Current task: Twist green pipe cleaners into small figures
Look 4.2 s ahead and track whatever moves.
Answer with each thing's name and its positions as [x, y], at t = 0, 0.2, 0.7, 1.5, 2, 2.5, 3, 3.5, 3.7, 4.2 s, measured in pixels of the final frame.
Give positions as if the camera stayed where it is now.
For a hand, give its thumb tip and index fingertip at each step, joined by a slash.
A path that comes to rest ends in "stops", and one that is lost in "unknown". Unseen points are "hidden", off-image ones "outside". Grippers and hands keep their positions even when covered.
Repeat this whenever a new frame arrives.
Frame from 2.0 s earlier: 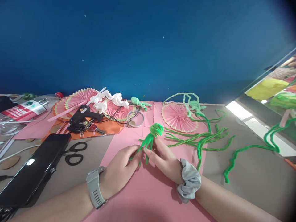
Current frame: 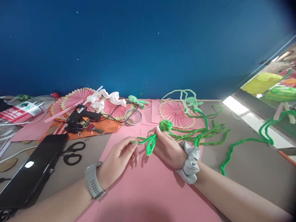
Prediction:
green pipe cleaner figure: [160, 131] [157, 134] [145, 134] [142, 140] [141, 142] [138, 138] [129, 131] [131, 134] [136, 138] [134, 136]
left hand: [137, 144]/[139, 150] [127, 134]/[130, 140] [114, 128]/[118, 132] [139, 150]/[145, 148] [141, 146]/[147, 146] [135, 142]/[136, 148] [128, 136]/[130, 141] [133, 138]/[138, 148] [137, 143]/[143, 147] [135, 142]/[136, 146]
right hand: [155, 130]/[149, 136] [150, 134]/[145, 141] [145, 139]/[143, 147] [141, 146]/[140, 149] [140, 155]/[137, 149] [143, 142]/[145, 145] [151, 135]/[142, 140] [150, 133]/[148, 141] [154, 131]/[152, 139] [139, 150]/[141, 153]

